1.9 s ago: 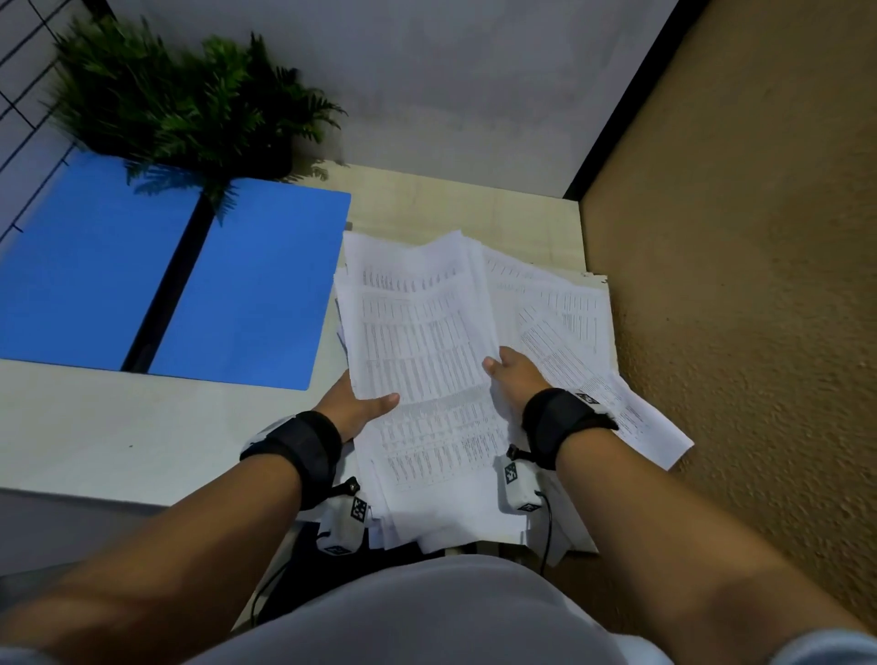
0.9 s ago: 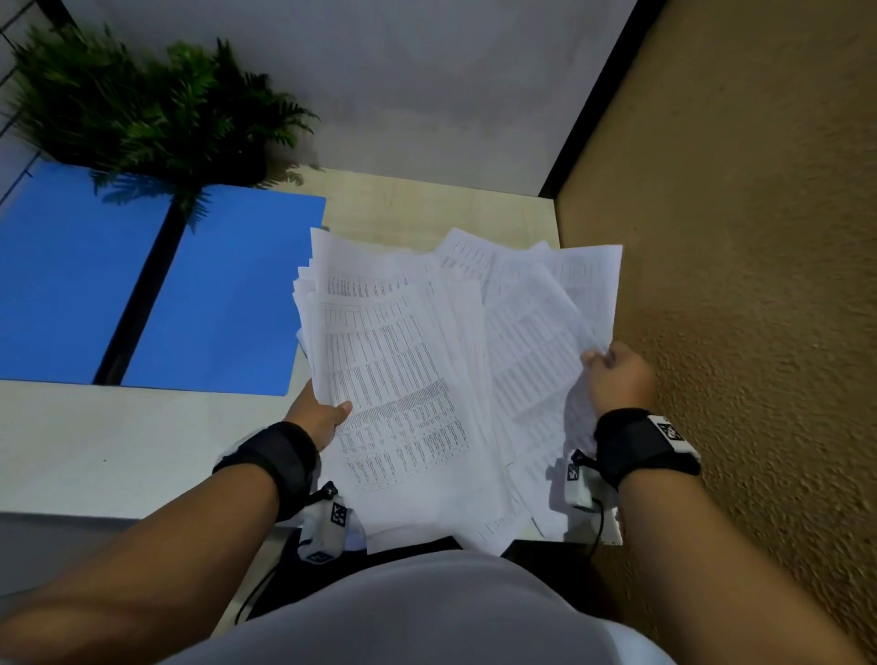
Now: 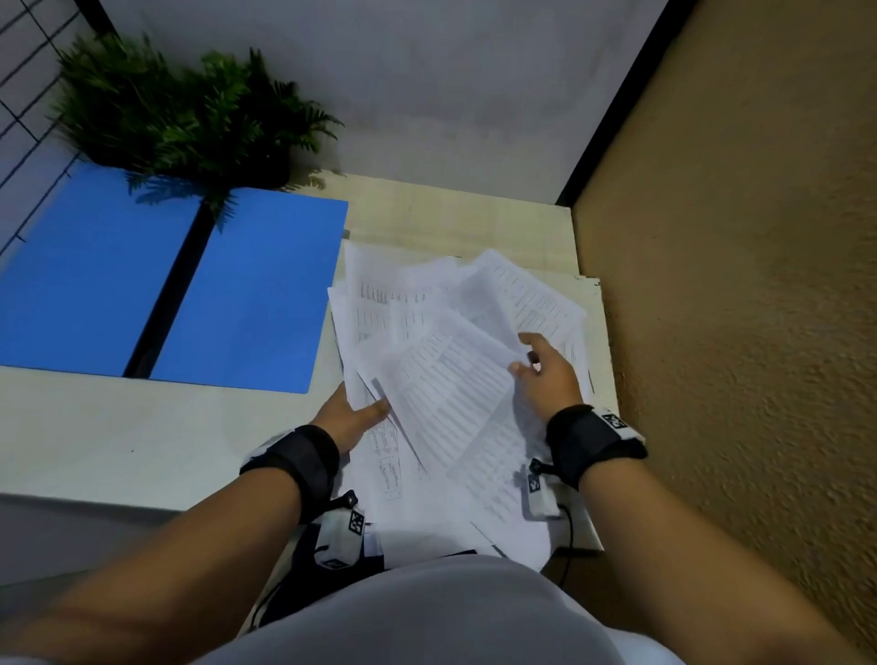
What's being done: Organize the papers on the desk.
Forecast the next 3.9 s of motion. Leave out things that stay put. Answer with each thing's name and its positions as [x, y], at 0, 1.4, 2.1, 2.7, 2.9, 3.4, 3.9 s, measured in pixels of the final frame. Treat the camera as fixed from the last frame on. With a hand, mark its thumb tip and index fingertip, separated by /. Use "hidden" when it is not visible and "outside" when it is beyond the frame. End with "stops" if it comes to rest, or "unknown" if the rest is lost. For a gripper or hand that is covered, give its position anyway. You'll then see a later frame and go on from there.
left hand: [394, 399]/[385, 378] [397, 400]/[383, 381] [392, 390]/[376, 386] [365, 411]/[359, 389] [368, 414]/[361, 392] [386, 420]/[381, 392] [406, 386]/[381, 375]
right hand: [516, 362]/[513, 339] [514, 356]/[510, 378] [521, 357]/[525, 356] [538, 363]/[561, 367] [536, 364]/[539, 369] [730, 212]/[726, 207] [493, 351]/[503, 355]

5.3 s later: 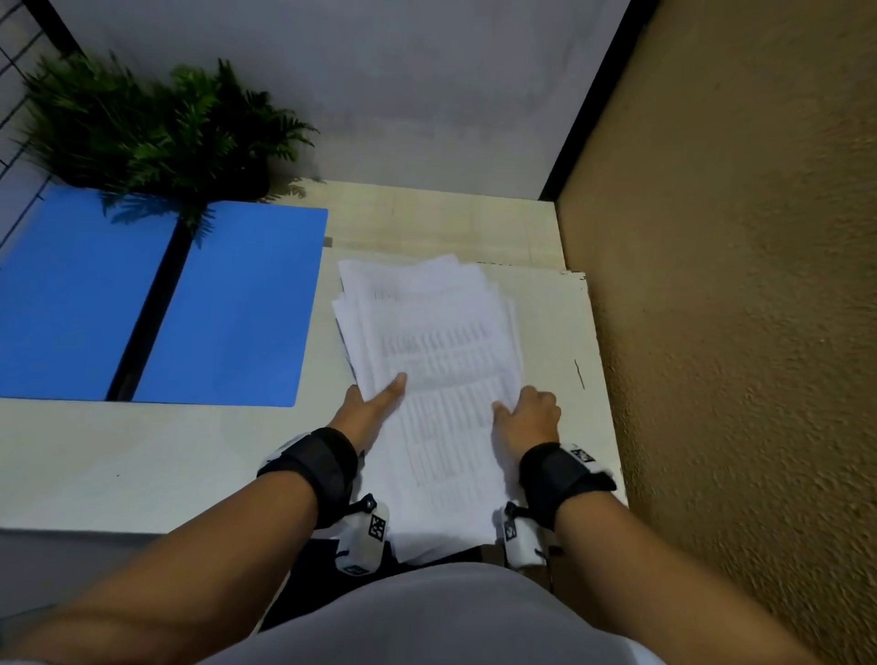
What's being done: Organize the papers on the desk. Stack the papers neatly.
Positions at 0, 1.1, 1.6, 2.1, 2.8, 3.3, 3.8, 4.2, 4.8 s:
stack of white printed papers: [436, 400] [466, 275] [473, 286] [472, 300] [473, 305] [473, 267] [470, 298] [469, 309] [465, 310]
left hand: [408, 373]/[365, 380] [428, 312]/[411, 263] [417, 302]/[410, 262] [414, 331]/[414, 284] [419, 327]/[413, 287] [413, 291]/[399, 248] [405, 250]/[353, 185] [400, 222]/[365, 173] [390, 173]/[388, 161]
right hand: [501, 399]/[522, 395] [496, 332]/[559, 284] [578, 318]/[589, 275] [542, 316]/[538, 308] [504, 372]/[570, 291] [525, 302]/[558, 265] [590, 257]/[674, 208] [621, 254]/[615, 242] [613, 246]/[608, 243]

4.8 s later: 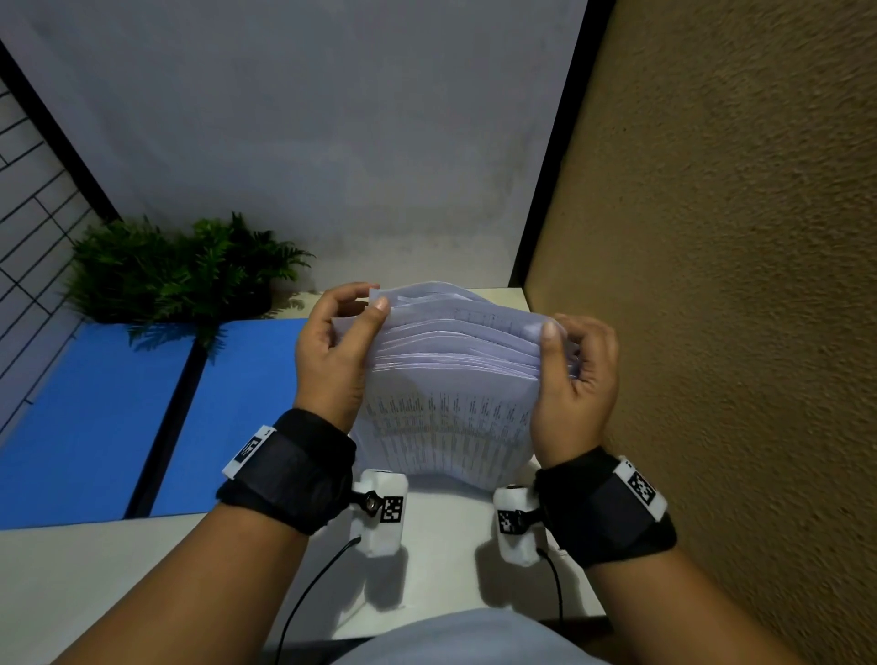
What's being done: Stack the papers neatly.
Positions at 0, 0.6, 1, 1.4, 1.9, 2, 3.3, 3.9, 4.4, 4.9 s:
stack of white printed papers: [447, 392] [449, 389] [445, 394] [447, 392] [438, 389] [438, 387] [450, 387] [443, 385] [453, 376] [462, 374]
left hand: [379, 299]/[377, 290] [399, 305]/[395, 284] [367, 305]/[366, 317] [364, 317]/[369, 312] [383, 333]/[366, 300] [400, 353]/[367, 307] [430, 386]/[394, 330] [423, 363]/[374, 305] [434, 367]/[396, 319] [432, 372]/[417, 341]
right hand: [551, 331]/[547, 329] [529, 331]/[535, 319] [539, 330]/[534, 313] [551, 325]/[547, 331] [539, 323]/[519, 324] [535, 326]/[524, 325] [480, 390]/[532, 334] [507, 333]/[520, 309] [514, 318]/[531, 306] [497, 347]/[547, 316]

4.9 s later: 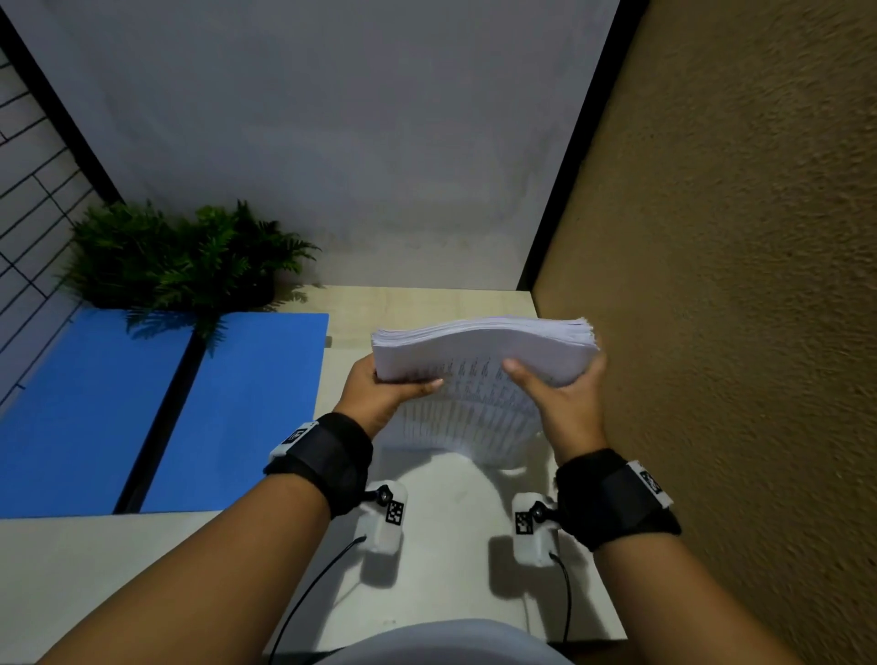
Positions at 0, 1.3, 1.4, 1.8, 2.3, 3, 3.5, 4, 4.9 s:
stack of white printed papers: [469, 387] [455, 409] [454, 409] [441, 417] [447, 400] [437, 336] [458, 394] [451, 430] [409, 432]
left hand: [438, 383]/[423, 349] [430, 387]/[411, 355] [423, 381]/[404, 348] [423, 407]/[406, 367] [419, 390]/[406, 370] [367, 348]/[365, 327] [378, 420]/[366, 392] [376, 428]/[359, 393] [365, 420]/[352, 395]
right hand: [508, 363]/[561, 330] [487, 393]/[505, 367] [496, 384]/[527, 349] [497, 384]/[522, 348] [482, 380]/[564, 319] [521, 410]/[522, 394] [532, 420]/[556, 397] [539, 452]/[560, 409] [474, 430]/[470, 424]

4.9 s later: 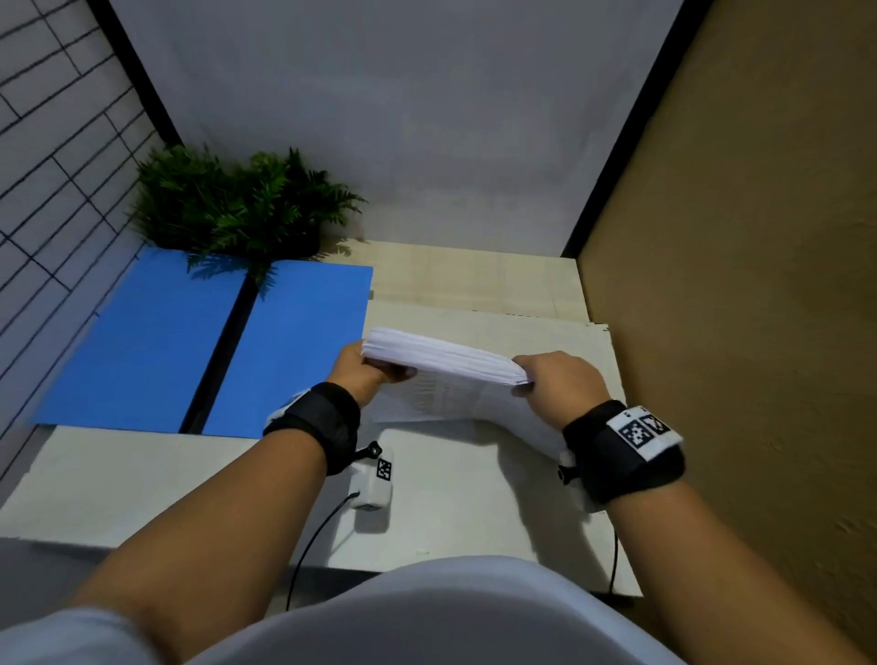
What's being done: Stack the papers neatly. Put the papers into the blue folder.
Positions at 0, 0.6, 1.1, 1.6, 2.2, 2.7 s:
stack of white printed papers: [452, 381] [408, 319] [363, 361] [351, 404] [383, 405] hidden
blue folder with black spine: [225, 348] [212, 333] [252, 400] [269, 412] [213, 386] [323, 406]
left hand: [410, 367]/[398, 342] [219, 401]/[204, 392] [259, 492]/[252, 495] [150, 454]/[117, 434] [225, 402]/[249, 392] [292, 431]/[292, 414]
right hand: [518, 385]/[513, 379] [434, 344]/[438, 330] [389, 382]/[391, 371] [378, 411]/[391, 406] [381, 391]/[409, 407] [399, 403]/[412, 408]

